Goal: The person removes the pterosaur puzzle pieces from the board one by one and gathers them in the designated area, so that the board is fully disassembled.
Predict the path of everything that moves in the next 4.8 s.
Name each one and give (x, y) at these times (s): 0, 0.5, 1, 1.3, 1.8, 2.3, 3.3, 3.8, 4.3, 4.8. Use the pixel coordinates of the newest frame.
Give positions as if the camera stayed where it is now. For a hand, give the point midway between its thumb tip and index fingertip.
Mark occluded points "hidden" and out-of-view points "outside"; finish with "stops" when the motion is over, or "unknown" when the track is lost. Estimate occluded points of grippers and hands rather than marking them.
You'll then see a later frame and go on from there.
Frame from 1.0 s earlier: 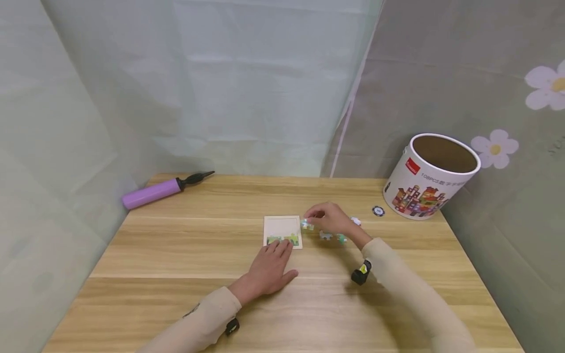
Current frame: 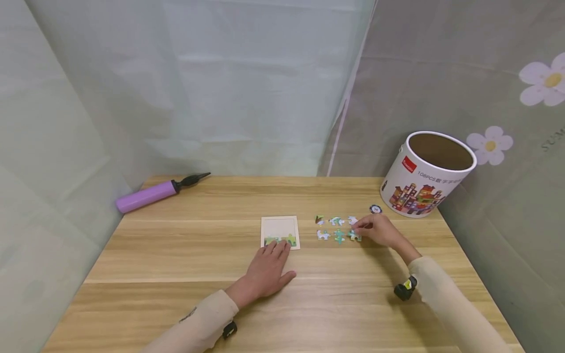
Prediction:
green puzzle piece with purple patch: (268, 240) (268, 240) (268, 240) (268, 240) (268, 240) (268, 240) (268, 242) (290, 234) (318, 243) (324, 249)
right hand: (345, 231) (345, 230) (323, 220) (303, 220) (274, 227) (261, 234) (257, 236) (281, 226) (309, 236) (314, 244)

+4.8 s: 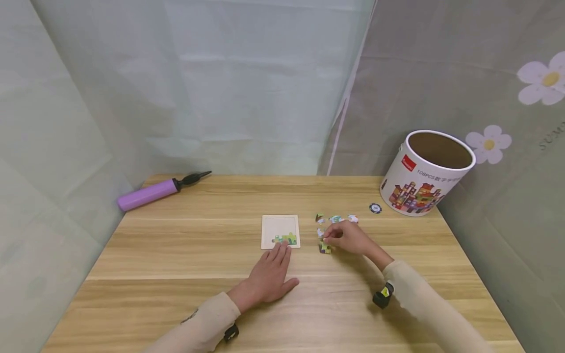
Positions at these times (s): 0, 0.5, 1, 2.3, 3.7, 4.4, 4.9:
green edge puzzle piece: (280, 239) (280, 239) (280, 239) (282, 241) (329, 239) (343, 250) (344, 250)
right hand: (315, 242) (313, 235) (291, 228) (267, 239) (316, 234) (332, 246) (332, 242)

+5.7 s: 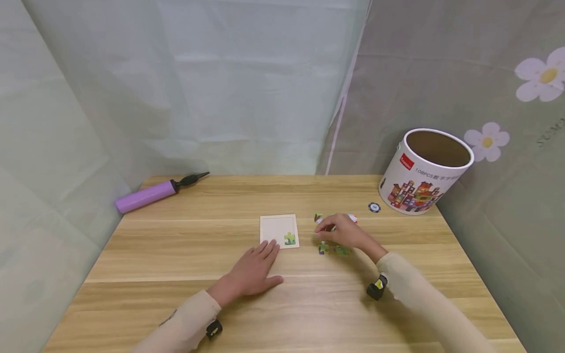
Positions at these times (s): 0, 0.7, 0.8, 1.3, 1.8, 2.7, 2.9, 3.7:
yellow-green corner puzzle piece: (290, 238) (290, 238) (290, 238) (290, 239) (290, 238) (331, 240) (343, 243) (361, 251)
right hand: (307, 235) (282, 235) (280, 235) (278, 239) (280, 235) (323, 233) (333, 234) (351, 243)

